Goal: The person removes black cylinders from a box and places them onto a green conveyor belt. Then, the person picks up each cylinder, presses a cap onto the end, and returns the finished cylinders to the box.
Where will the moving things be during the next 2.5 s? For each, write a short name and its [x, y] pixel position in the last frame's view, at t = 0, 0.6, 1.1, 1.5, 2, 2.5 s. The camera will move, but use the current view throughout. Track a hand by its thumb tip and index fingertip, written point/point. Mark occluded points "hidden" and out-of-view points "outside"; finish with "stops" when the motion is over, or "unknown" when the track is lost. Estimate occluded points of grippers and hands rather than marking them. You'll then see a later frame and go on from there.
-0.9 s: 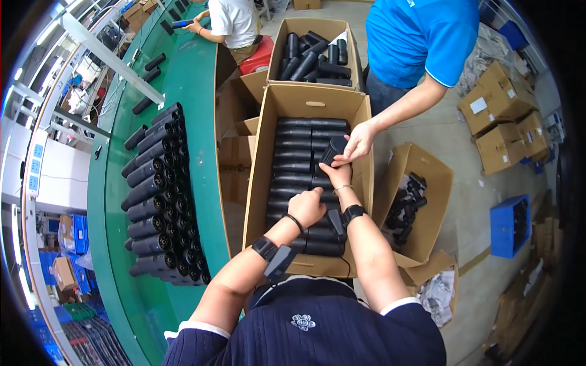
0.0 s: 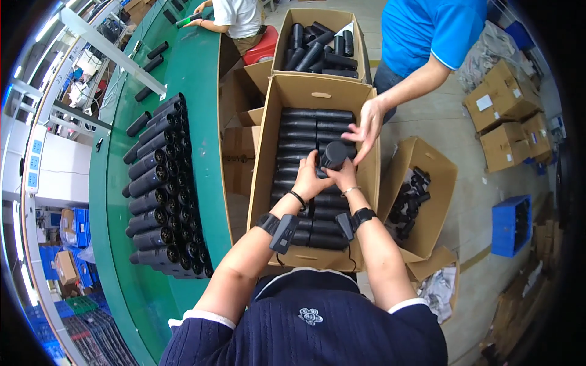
black capped cylinder: [333, 157] [304, 210] [235, 274] [205, 330] [213, 344] [210, 345]
left hand: [332, 178]/[320, 153] [309, 217]/[297, 191] [251, 285]/[236, 266] [219, 331]/[201, 328] [222, 343]/[208, 339] [218, 343]/[207, 340]
right hand: [324, 167]/[334, 154] [301, 220]/[299, 193] [239, 288]/[223, 260] [213, 340]/[193, 327] [219, 351]/[204, 343] [214, 348]/[203, 342]

